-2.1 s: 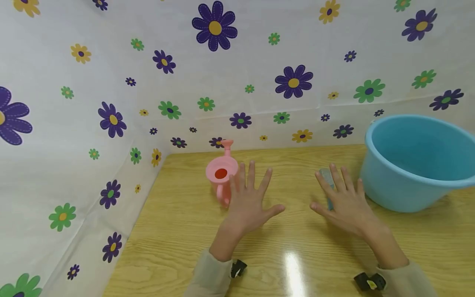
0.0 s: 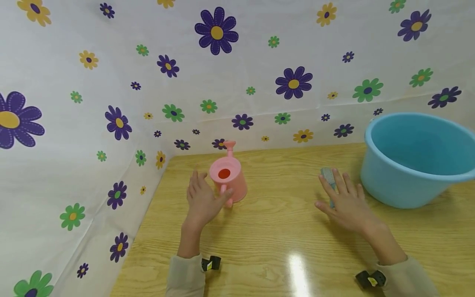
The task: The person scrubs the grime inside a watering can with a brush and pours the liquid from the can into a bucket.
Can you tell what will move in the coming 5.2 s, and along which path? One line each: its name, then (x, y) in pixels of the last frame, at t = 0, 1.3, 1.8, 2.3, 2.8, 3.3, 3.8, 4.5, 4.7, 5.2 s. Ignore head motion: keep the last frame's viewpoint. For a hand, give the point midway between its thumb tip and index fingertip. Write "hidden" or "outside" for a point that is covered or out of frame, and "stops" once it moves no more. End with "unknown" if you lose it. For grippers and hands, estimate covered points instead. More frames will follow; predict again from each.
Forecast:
left hand: (212, 179) (225, 191) (225, 189) (224, 190) (221, 192) (221, 191) (222, 186) (220, 179) stops

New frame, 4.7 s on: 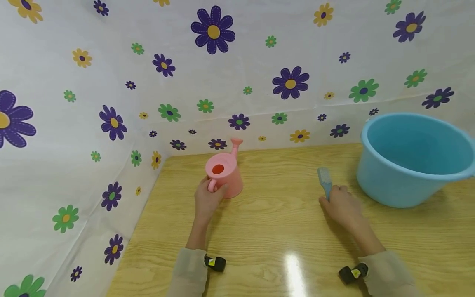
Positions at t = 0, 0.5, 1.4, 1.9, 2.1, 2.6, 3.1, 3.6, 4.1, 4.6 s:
pink watering can: (224, 173) (224, 173) (224, 174) (223, 175) (222, 175) (223, 176) (226, 171) (228, 168) (230, 168) (233, 167)
blue scrub brush: (327, 190) (327, 190) (328, 190) (328, 191) (328, 190) (325, 186) (324, 182) (323, 180) (319, 178) (319, 172)
right hand: (315, 194) (316, 194) (322, 197) (320, 200) (319, 199) (318, 195) (316, 190) (316, 188) (312, 186) (312, 179)

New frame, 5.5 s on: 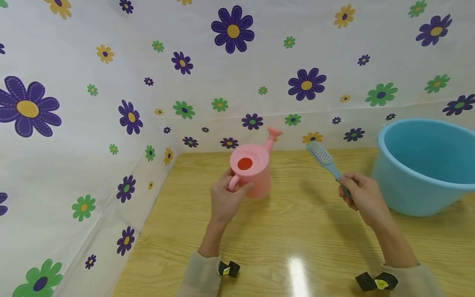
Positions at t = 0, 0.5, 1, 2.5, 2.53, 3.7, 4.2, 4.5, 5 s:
pink watering can: (251, 168) (261, 168) (264, 168) (275, 175) stops
blue scrub brush: (332, 168) (337, 162) (331, 163) (306, 180) (307, 180) (305, 167) (300, 156) (296, 150) (292, 149)
left hand: (242, 175) (249, 184) (253, 182) (263, 183) stops
right hand: (325, 176) (327, 172) (323, 171) (307, 184) (307, 184) (306, 167) (303, 148) (296, 140) (289, 138)

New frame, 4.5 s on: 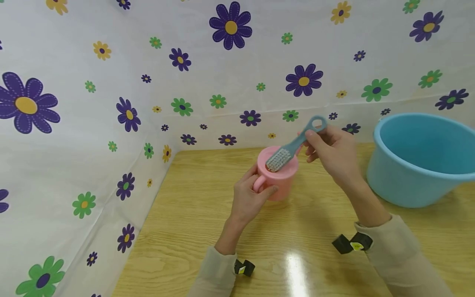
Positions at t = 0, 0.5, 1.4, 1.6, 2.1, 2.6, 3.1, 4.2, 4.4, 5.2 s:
pink watering can: (278, 171) (277, 171) (277, 171) (277, 172) (278, 172) (278, 172) (280, 174) (290, 175) stops
blue scrub brush: (295, 145) (290, 144) (286, 149) (284, 152) (283, 155) (280, 160) (284, 166) (298, 175) stops
left hand: (264, 182) (264, 182) (265, 182) (265, 183) (267, 181) (266, 182) (268, 185) (273, 190) stops
right hand: (294, 135) (288, 133) (282, 140) (279, 144) (277, 150) (273, 150) (279, 153) (298, 170) stops

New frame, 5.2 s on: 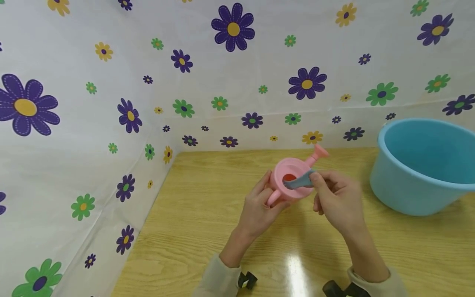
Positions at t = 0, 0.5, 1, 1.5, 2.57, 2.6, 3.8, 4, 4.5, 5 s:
right hand: (297, 175) (288, 181) (295, 178) (289, 180) (287, 177) (287, 177) (304, 175) (296, 177) (291, 181) (299, 177)

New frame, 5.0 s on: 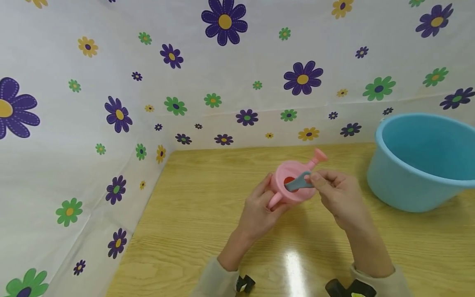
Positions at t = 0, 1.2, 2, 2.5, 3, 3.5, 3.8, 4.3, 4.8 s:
right hand: (295, 176) (289, 178) (294, 177) (285, 179) (293, 178) (301, 176) (295, 179) (291, 180) (309, 177)

